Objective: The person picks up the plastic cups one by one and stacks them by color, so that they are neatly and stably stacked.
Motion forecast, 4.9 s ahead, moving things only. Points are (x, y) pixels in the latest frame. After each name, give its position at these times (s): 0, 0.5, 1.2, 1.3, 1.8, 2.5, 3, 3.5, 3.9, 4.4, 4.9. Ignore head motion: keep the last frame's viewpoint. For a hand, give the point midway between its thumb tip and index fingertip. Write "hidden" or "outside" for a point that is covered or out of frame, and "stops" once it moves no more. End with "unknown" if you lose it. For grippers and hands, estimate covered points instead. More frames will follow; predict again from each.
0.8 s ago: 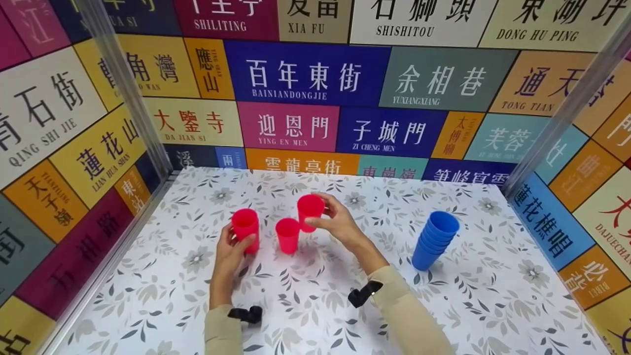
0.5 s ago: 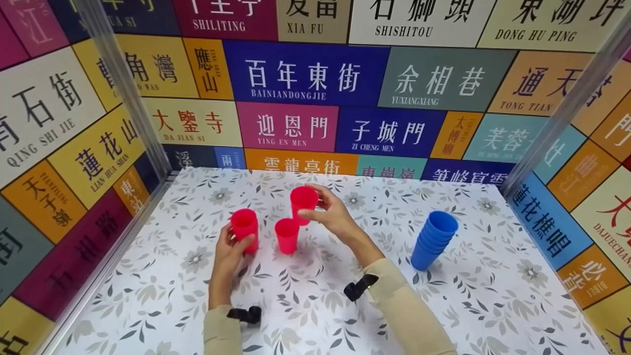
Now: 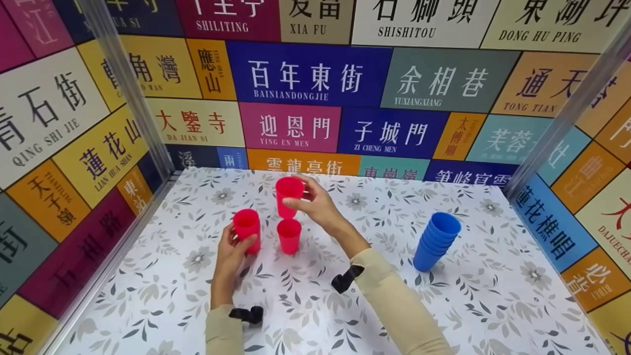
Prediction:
red plastic cup: (289, 196) (273, 199) (258, 200) (255, 200) (247, 202) (245, 219) stops
right hand: (295, 183) (278, 185) (264, 188) (260, 187) (252, 190) (262, 196) (276, 198) (287, 209) (291, 216) (293, 221) (292, 224)

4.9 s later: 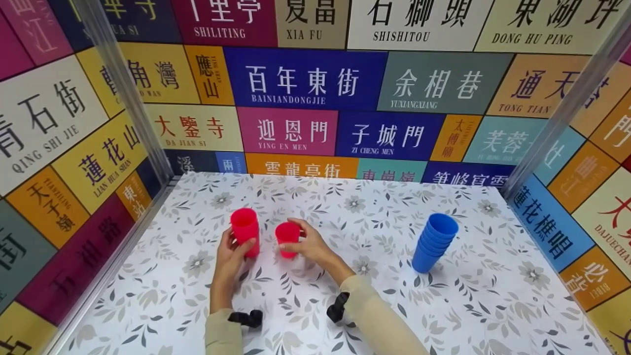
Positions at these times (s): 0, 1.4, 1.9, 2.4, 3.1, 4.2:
red plastic cup: (288, 239) (280, 222) (272, 212) (264, 203) (246, 198) (242, 216)
right hand: (291, 227) (283, 211) (275, 201) (266, 190) (249, 185) (245, 196)

